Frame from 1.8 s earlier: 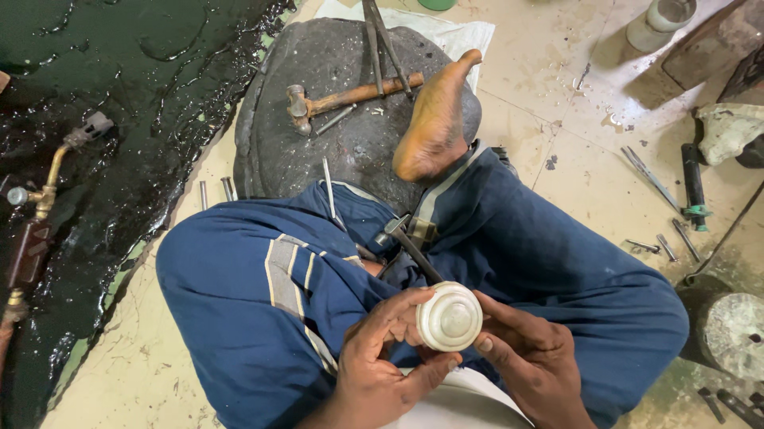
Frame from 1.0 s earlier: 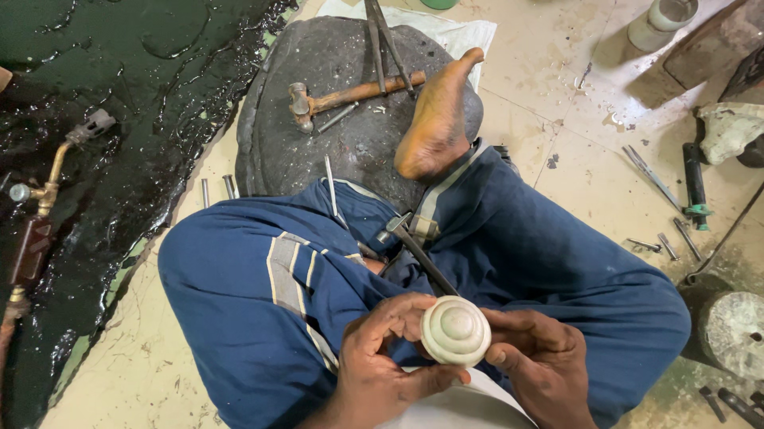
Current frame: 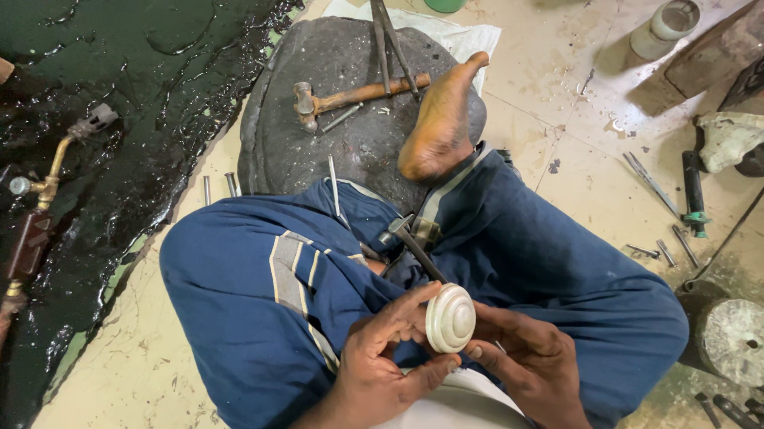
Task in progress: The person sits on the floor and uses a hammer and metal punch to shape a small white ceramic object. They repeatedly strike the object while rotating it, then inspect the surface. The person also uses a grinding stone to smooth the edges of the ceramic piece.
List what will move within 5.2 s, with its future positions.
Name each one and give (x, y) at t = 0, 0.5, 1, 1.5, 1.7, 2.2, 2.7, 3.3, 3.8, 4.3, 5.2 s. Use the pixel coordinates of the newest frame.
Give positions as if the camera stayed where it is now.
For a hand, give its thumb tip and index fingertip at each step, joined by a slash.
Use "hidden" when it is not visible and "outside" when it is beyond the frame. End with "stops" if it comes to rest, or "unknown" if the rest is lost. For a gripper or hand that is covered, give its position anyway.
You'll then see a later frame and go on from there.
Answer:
white round ridged piece: (450, 318) (457, 325) (453, 327) (459, 341) (464, 346) (485, 387) (469, 383) (436, 358) (396, 369) hidden hidden
small dark-handled hammer: (420, 255) (420, 255) (420, 255) (420, 255) (420, 255) (420, 255) (420, 255) (432, 264) (656, 310) outside hidden
left hand: (456, 364)/(435, 284) (436, 352)/(438, 298) (426, 341)/(434, 296) (432, 346)/(446, 307) (440, 354)/(450, 312) outside/(490, 379) outside/(495, 356) (442, 423)/(449, 314) outside/(403, 378) (572, 129)/(566, 56) (532, 194)/(539, 164)
right hand: (473, 349)/(471, 304) (474, 354)/(484, 297) (479, 353)/(482, 303) (454, 384)/(471, 302) (463, 390)/(468, 308) (531, 383)/(477, 376) (488, 347)/(463, 338) (440, 304)/(436, 272) (580, 321)/(593, 302) outside outside

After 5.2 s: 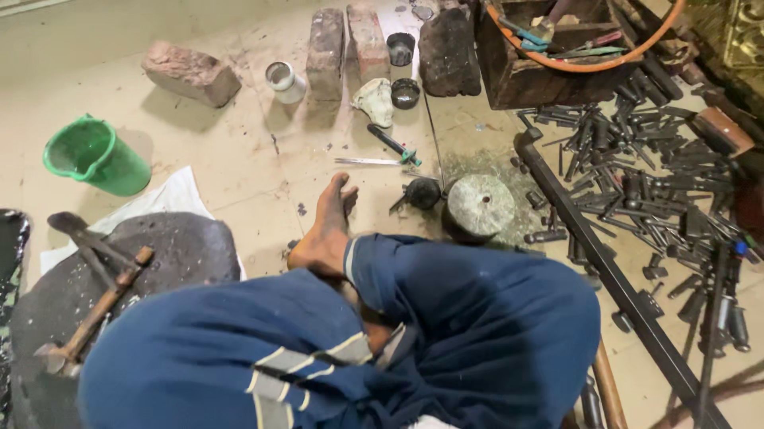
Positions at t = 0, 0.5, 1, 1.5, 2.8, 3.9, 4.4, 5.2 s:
white round ridged piece: hidden hidden hidden hidden (332, 225) (337, 237) (344, 242) (340, 262)
long iron stake with domed head: hidden hidden hidden hidden outside (571, 76) stops
small black round lid: (423, 192) (423, 192) (423, 192) (423, 192) (423, 192) (423, 192) (462, 175) (484, 143)
left hand: (313, 236)/(302, 212) (371, 185)/(360, 176) (437, 199)/(439, 191) (520, 245)/(530, 240) (361, 216)/(336, 186) (357, 249)/(341, 219) (366, 254)/(347, 222) (352, 273)/(340, 240)
right hand: (551, 389)/(568, 374) (537, 373)/(552, 364) (542, 352)/(552, 341) outside (750, 232)/(687, 237) (434, 236)/(437, 212) (461, 191)/(466, 172) (555, 342)/(563, 334)

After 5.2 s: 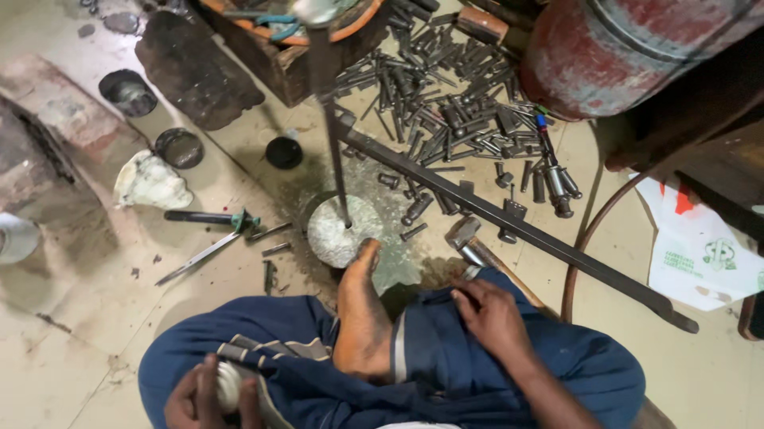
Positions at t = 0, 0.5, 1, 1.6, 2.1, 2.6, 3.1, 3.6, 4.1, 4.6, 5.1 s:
long iron stake with domed head: (327, 107) (327, 107) (274, 110) (290, 90) (343, 239) (353, 146) (359, 150) (383, 147) stops
round metal base block with hole: (344, 231) (344, 231) (340, 243) (344, 229) (357, 245) (368, 256) (376, 263) stops
left hand: (248, 382)/(208, 365) (307, 314)/(277, 274) (347, 217)/(336, 196) (354, 199)/(339, 190) (362, 225)/(330, 207) (370, 227)/(337, 227) (376, 241)/(340, 232) (340, 292)/(317, 255) (343, 314)/(339, 295) (421, 370)/(393, 337) (413, 373)/(387, 333)
right hand: (456, 293)/(456, 280) (442, 291)/(443, 280) (438, 299)/(439, 288) (427, 293)/(427, 282) (420, 293)/(419, 280) stops

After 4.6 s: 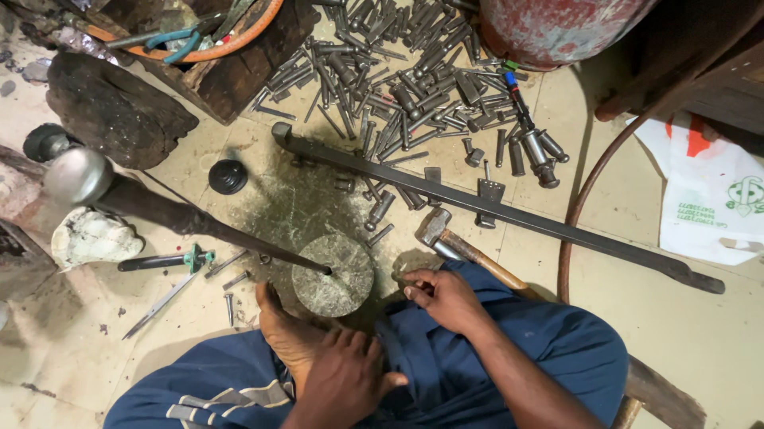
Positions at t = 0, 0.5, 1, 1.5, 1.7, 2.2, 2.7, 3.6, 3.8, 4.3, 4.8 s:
long iron stake with domed head: (185, 219) (185, 219) (185, 219) (185, 219) (185, 219) (185, 219) (204, 208) (212, 263) (214, 251) (188, 252) (236, 240)
thin metal pin: hidden hidden hidden hidden hidden (491, 96) (368, 274) (342, 259) (333, 263) (335, 261) hidden
left hand: (405, 382)/(375, 348) (398, 385)/(370, 344) (364, 367)/(364, 344) (357, 366)/(344, 345) (336, 354)/(328, 339) (328, 346)/(320, 325) (312, 257)/(288, 202) (296, 254)/(309, 240) (298, 250)/(309, 237) (297, 250)/(302, 235) (314, 251)/(324, 222)
right hand: (407, 292)/(404, 277) (406, 292)/(403, 277) (406, 290)/(403, 276) (490, 153)/(490, 143) (496, 105)/(492, 97) (484, 124)/(490, 103) (376, 268)/(373, 263) (352, 259)/(353, 251) (343, 264)/(342, 258) (361, 260)/(348, 255) (344, 252)/(348, 247)

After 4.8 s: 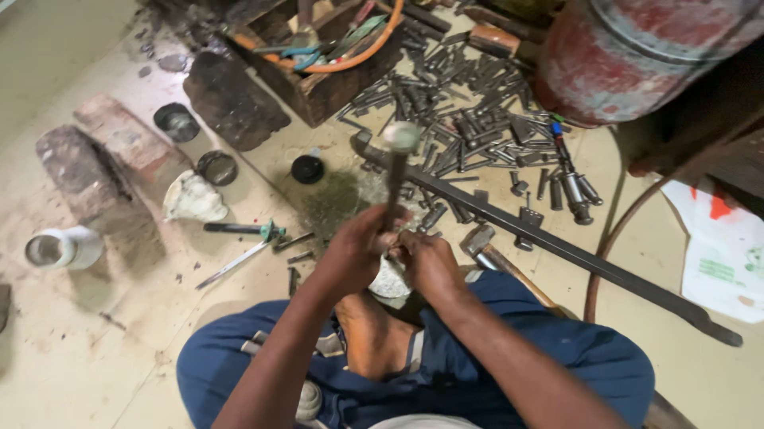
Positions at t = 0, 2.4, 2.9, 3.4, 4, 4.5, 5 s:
long iron stake with domed head: (394, 188) hidden hidden hidden (371, 163) (352, 160) (351, 161)
left hand: (386, 238)/(401, 215) (388, 257)/(378, 244) (380, 253)/(373, 252) (353, 255)/(356, 244) (397, 252)/(388, 245) stops
right hand: (399, 251)/(404, 247) outside outside outside (646, 357)/(653, 340) (566, 331)/(582, 302) (564, 318)/(561, 294)

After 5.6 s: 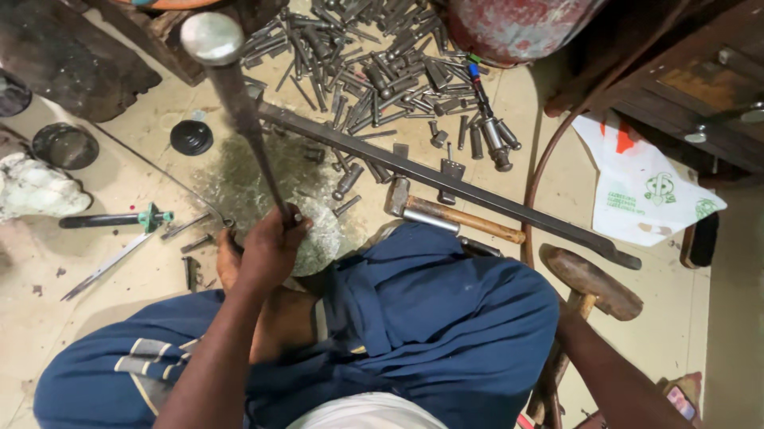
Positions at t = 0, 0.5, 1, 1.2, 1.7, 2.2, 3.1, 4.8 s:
small dark-handled hammer: (480, 247) (587, 280) (410, 260) (386, 247) (375, 254) (375, 260) (369, 346) (461, 242)
long iron stake with domed head: (247, 123) (235, 148) (298, 149) (315, 149) (318, 150) (321, 150) (241, 162) (241, 162)
left hand: (307, 224)/(296, 220) (308, 226)/(297, 223) (313, 221)/(298, 201) (316, 223)/(304, 204) (314, 229)/(301, 204) (313, 225)/(304, 202) (241, 400)/(231, 388) (141, 274)/(27, 165)
right hand: (494, 296)/(487, 281) (568, 295)/(568, 291) (396, 311)/(393, 271) (390, 290)/(399, 254) (386, 296)/(386, 265) (385, 293)/(390, 261) (394, 362)/(380, 337) (473, 274)/(478, 251)

